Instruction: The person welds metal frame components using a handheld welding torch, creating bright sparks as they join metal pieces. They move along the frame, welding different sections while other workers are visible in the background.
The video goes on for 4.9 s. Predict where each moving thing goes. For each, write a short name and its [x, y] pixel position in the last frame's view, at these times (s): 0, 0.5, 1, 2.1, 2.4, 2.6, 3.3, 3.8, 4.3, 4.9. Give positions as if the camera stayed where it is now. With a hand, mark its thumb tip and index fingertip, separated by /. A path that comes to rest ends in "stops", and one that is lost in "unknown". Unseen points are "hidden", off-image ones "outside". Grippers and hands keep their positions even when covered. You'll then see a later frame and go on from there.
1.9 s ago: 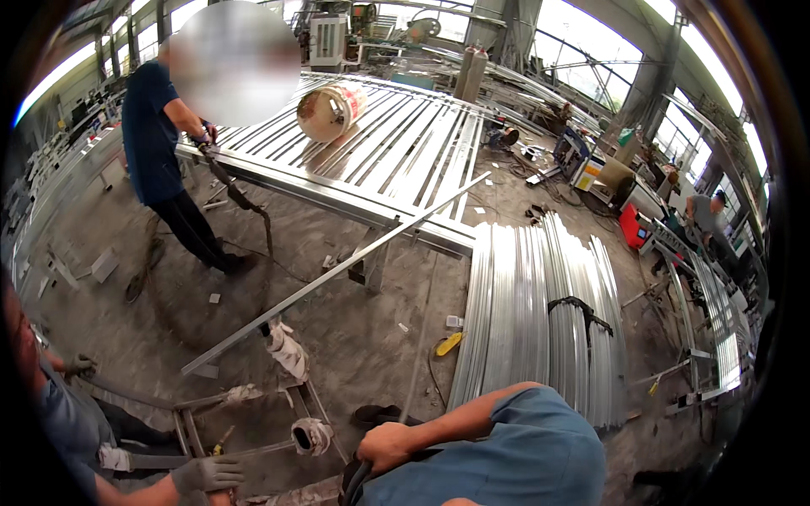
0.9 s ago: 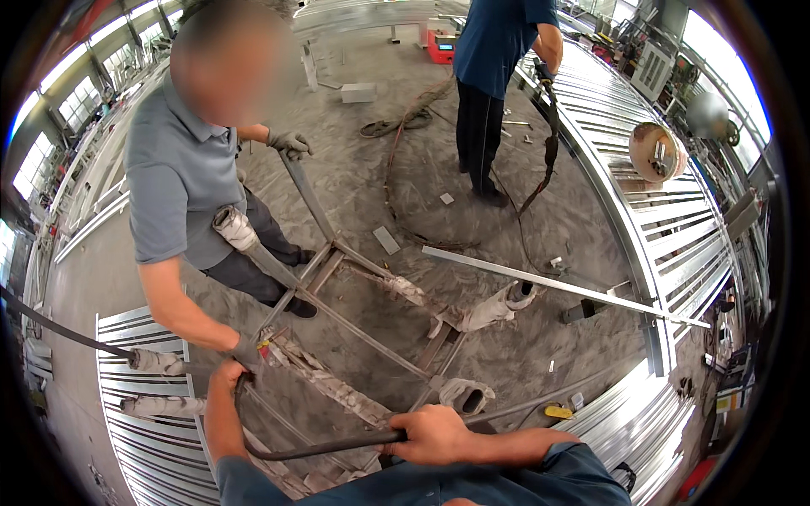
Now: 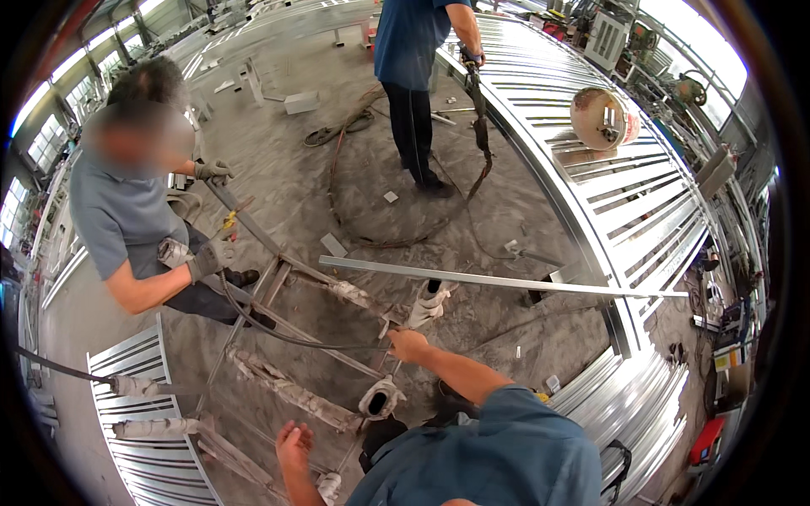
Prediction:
welding torch with black cable: [272, 333] [293, 357] stops
left hand: [295, 432]/[291, 424] [342, 442]/[320, 431] unknown
right hand: [387, 350]/[391, 337] [485, 307]/[497, 268] [482, 324]/[492, 284] [493, 302]/[503, 265] [494, 301]/[500, 261] [498, 303]/[501, 262] [503, 302]/[506, 261] [505, 298]/[505, 257] [498, 292]/[505, 257] [494, 277]/[498, 256]

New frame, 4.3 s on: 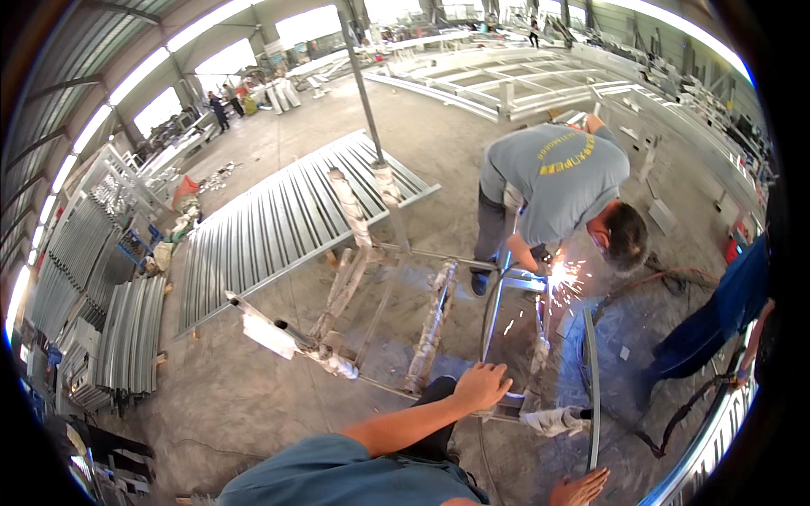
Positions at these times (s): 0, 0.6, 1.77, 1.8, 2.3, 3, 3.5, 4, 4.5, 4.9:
right hand: [572, 475]/[608, 466] [588, 465]/[609, 459] [570, 482]/[604, 466] stops

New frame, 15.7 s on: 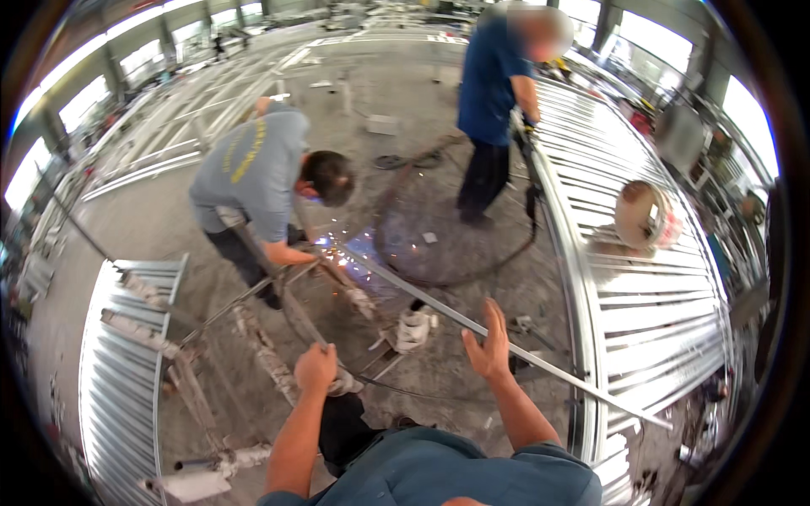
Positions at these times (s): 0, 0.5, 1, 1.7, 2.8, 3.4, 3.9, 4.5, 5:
left hand: [331, 346]/[322, 352] [330, 345]/[321, 345] [330, 345]/[321, 344] [331, 344]/[320, 345] [338, 342]/[333, 349] [345, 339]/[340, 347] [335, 342]/[327, 348] stops
right hand: [466, 334]/[484, 305] [487, 499]/[448, 495] outside [415, 384]/[390, 358] [421, 384]/[416, 399] [384, 377]/[391, 385] [384, 381]/[389, 395] [386, 376]/[388, 390] [387, 372]/[385, 386]

